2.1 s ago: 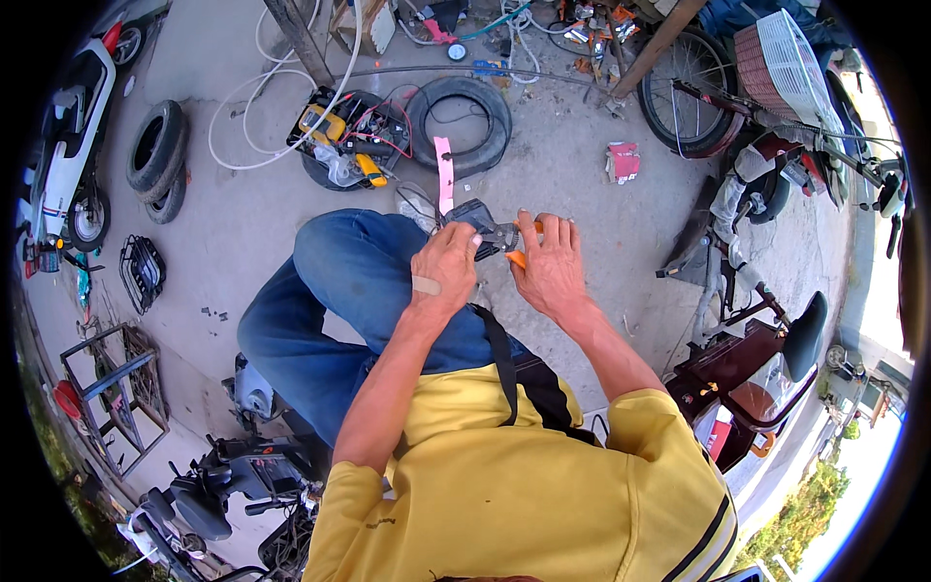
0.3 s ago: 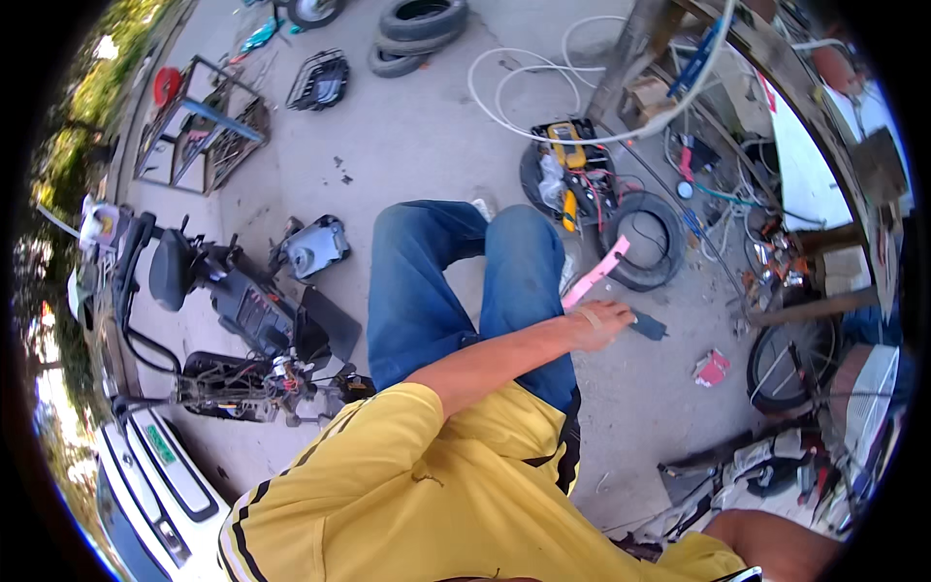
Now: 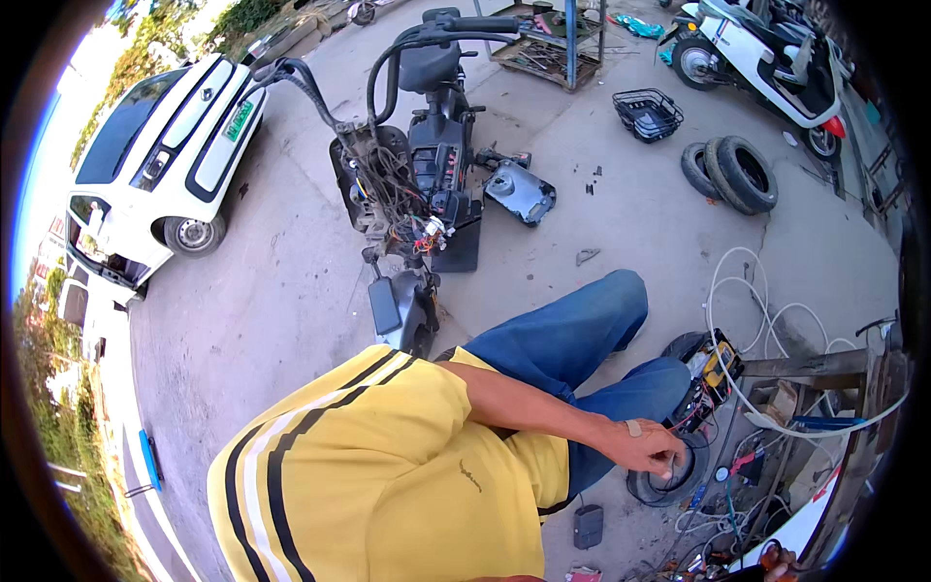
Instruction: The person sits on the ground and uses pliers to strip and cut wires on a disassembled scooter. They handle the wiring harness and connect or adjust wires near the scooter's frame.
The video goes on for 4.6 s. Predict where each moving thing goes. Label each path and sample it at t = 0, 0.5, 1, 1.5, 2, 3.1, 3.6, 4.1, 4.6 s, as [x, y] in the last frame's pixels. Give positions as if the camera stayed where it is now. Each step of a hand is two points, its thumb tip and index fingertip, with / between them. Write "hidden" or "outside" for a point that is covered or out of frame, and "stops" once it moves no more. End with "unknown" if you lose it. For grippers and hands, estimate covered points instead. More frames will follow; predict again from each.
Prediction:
orange-handled wire stripping pliers: hidden [647, 347] [532, 295] [472, 243] [420, 233] [387, 208] stops
length of black cable: hidden [551, 238] [421, 241] [391, 291] [399, 272] [412, 278] [409, 275] [411, 271] [407, 268]
left hand: [660, 474]/[672, 465] [625, 318]/[628, 292] [466, 246]/[479, 247] [368, 223]/[369, 227] [371, 209]/[374, 211] [380, 213]/[378, 215] stops
right hand: [791, 532]/[803, 530] [629, 344]/[634, 336] [511, 300]/[515, 289] [453, 258]/[464, 263] [412, 238]/[428, 247] [380, 214]/[407, 218] [382, 211]/[405, 226] [383, 209]/[408, 222] [383, 208]/[410, 216]

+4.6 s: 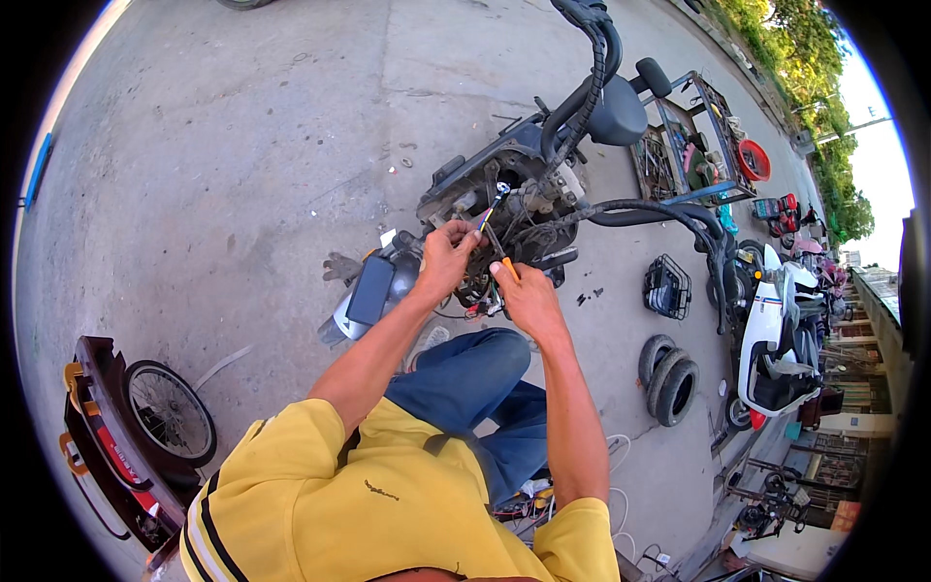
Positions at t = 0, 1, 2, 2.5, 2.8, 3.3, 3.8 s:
orange-handled wire stripping pliers: [503, 258] [483, 310] [471, 293] [469, 294] [474, 300] [499, 267] [496, 254]
right hand: [497, 265]/[504, 285] [485, 294]/[473, 316] [476, 282]/[455, 297] [478, 282]/[454, 295] [472, 295]/[456, 305] [484, 273]/[492, 267] [480, 253]/[503, 242]

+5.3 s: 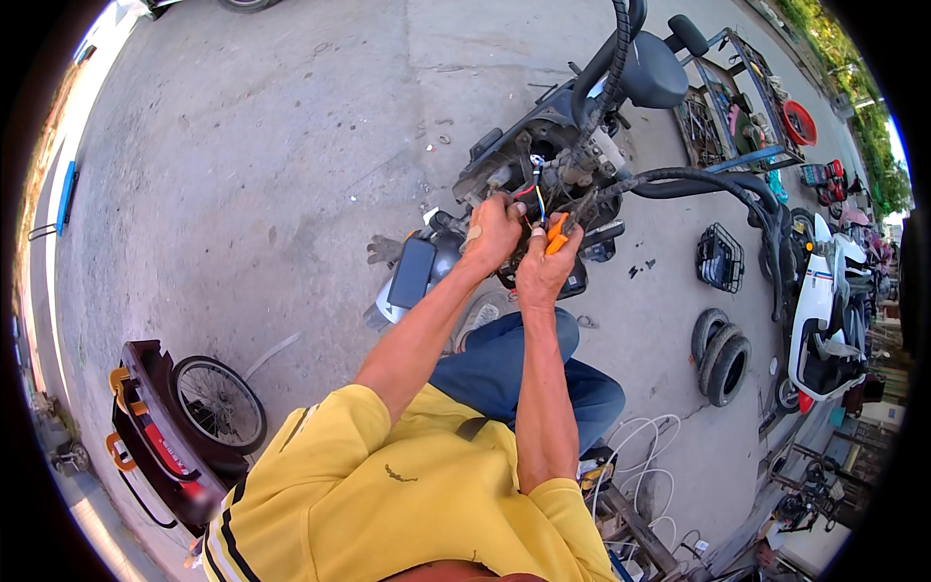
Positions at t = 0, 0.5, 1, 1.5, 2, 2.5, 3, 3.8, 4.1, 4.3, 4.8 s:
orange-handled wire stripping pliers: [561, 228] [549, 232] [508, 277] [491, 258] [486, 256] [485, 255] [490, 256] stops
multicolored scooter wire bundle: [532, 194] [523, 194] [506, 187] [498, 182] stops
left hand: [519, 206]/[512, 213] [513, 208]/[504, 210] [502, 206]/[501, 206] [491, 203]/[491, 202] [493, 201]/[492, 203] [493, 207]/[487, 211] [492, 209]/[488, 226] stops
right hand: [540, 229]/[558, 215] [531, 235]/[542, 219] [497, 286]/[495, 280] [478, 261]/[468, 268] [478, 261]/[472, 265] [481, 266]/[485, 264] [477, 267]/[481, 263] [481, 267]/[477, 270] stops

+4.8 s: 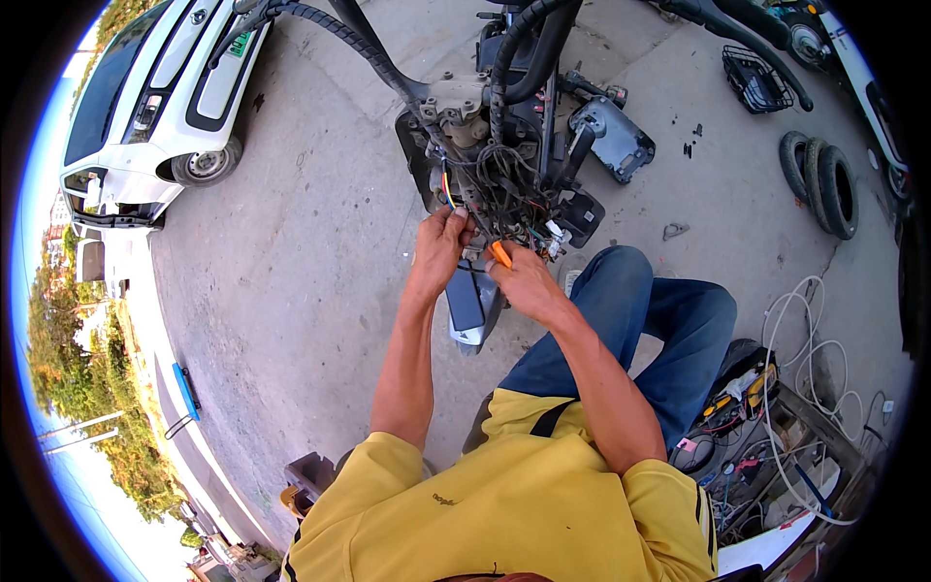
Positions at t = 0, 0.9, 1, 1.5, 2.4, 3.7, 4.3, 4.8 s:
orange-handled wire stripping pliers: [495, 247] [492, 250] [492, 250] [491, 249] [493, 249] [539, 299] [564, 304] [570, 294]
length of black cable: hidden hidden hidden hidden hidden [511, 310] [531, 307] [533, 298]
left hand: [463, 207]/[473, 221] [461, 207]/[464, 225] [460, 206]/[461, 224] [459, 205]/[460, 226] [465, 208]/[463, 225] [501, 284]/[507, 266] [485, 279]/[484, 269] [503, 286]/[502, 277]
right hand: [489, 264]/[492, 260] [488, 264]/[495, 255] [484, 263]/[491, 256] [475, 265]/[477, 263] [483, 264]/[490, 254] [522, 318]/[522, 307] [549, 323]/[549, 311] [550, 312]/[552, 298]

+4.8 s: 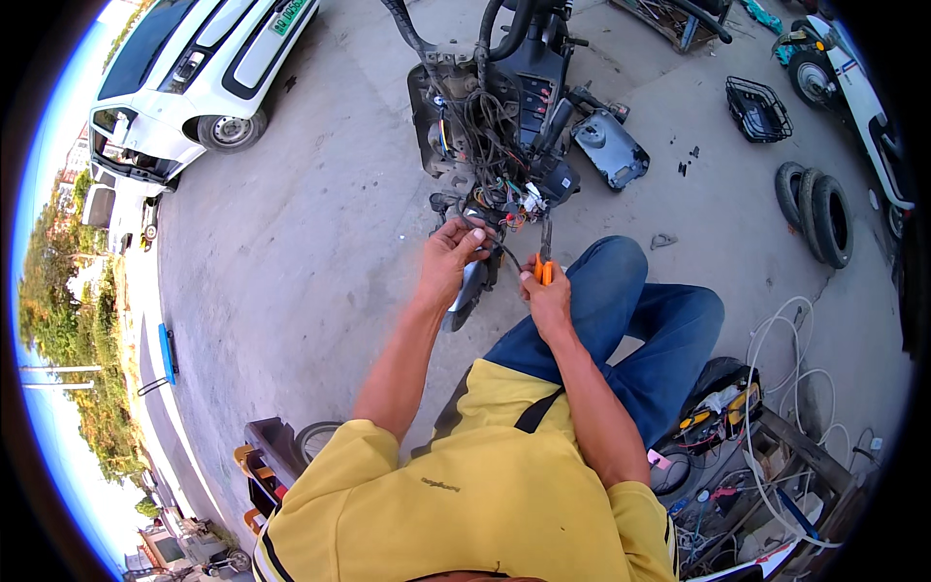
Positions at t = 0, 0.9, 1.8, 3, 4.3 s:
orange-handled wire stripping pliers: [545, 260] [542, 263] [530, 260] [528, 267] [565, 265]
length of black cable: [508, 253] [506, 286] [502, 265] [501, 271] [521, 262]
left hand: [479, 230]/[480, 224] [471, 218]/[485, 224] [502, 242]/[511, 234] [502, 255]/[504, 250] [533, 266]/[525, 266]
right hand: [524, 274]/[528, 263] [530, 274]/[540, 256] [530, 276]/[549, 234] [538, 284]/[544, 261] [567, 275]/[565, 258]

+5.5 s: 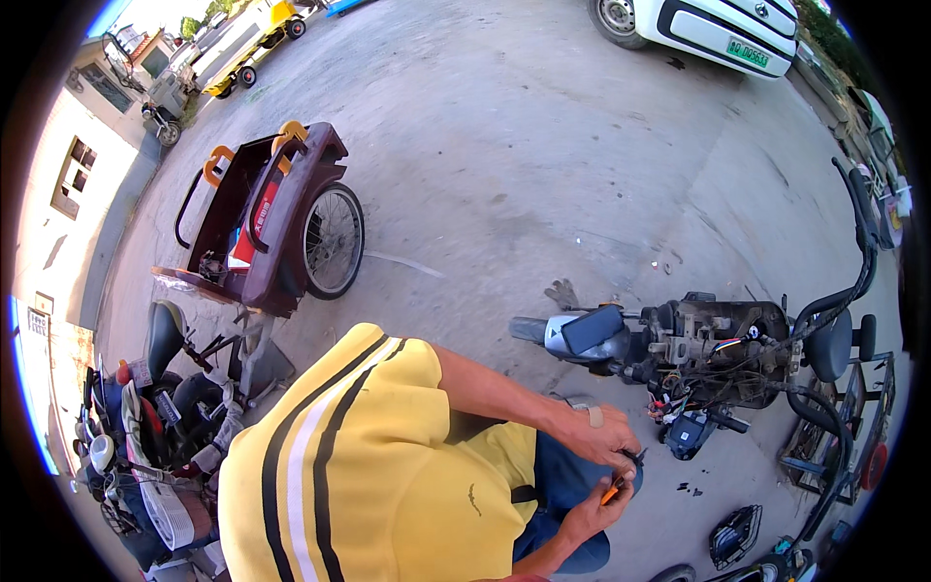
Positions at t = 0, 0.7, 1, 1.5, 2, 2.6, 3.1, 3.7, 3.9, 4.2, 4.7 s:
orange-handled wire stripping pliers: [618, 485] [616, 485] [617, 477] [619, 501] [619, 478] [637, 475] [607, 465] stops
length of black cable: [631, 455] [537, 390] [623, 450] [606, 434] [615, 439] [612, 448] [613, 431] [615, 427] [616, 428] [619, 429] [639, 427]
left hand: [628, 473]/[619, 456] [622, 469]/[615, 452] [624, 468]/[608, 451] [610, 454]/[583, 433] [610, 443]/[609, 446] [599, 447]/[615, 447] [614, 428]/[619, 419] [616, 428]/[621, 421] [617, 429]/[622, 422] [619, 426]/[624, 417] [630, 419]/[620, 425]
right hand: [608, 478]/[621, 473] [609, 482]/[627, 480] [600, 477]/[612, 472] [617, 493]/[628, 499] [604, 470]/[614, 464] [616, 460]/[631, 455] [594, 476]/[622, 471] [598, 474]/[625, 469] [599, 474]/[625, 469] [604, 474]/[626, 471] [611, 469]/[628, 471]

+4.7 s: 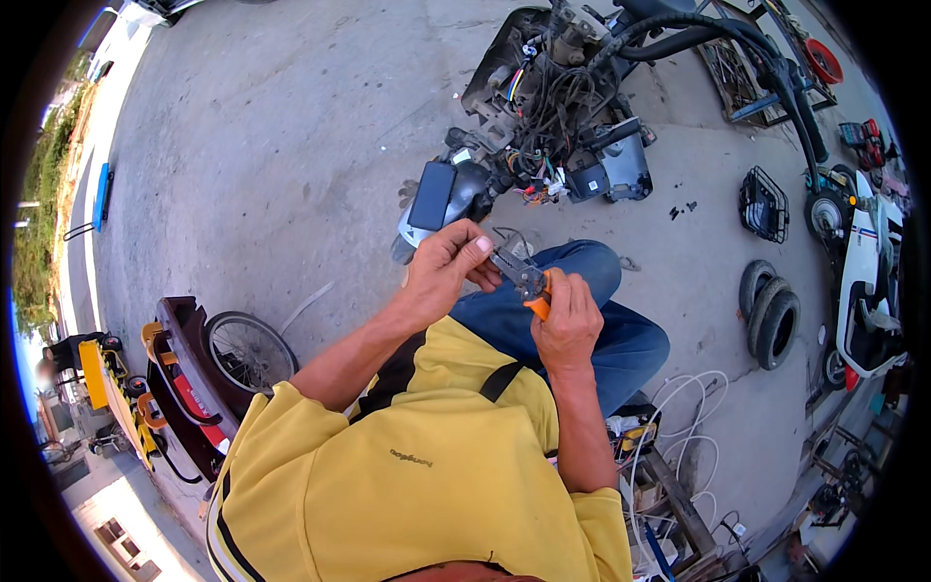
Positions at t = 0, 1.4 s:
length of black cable: [508, 234] [489, 264]
right hand: [541, 285]/[554, 273] [537, 305]/[543, 289]

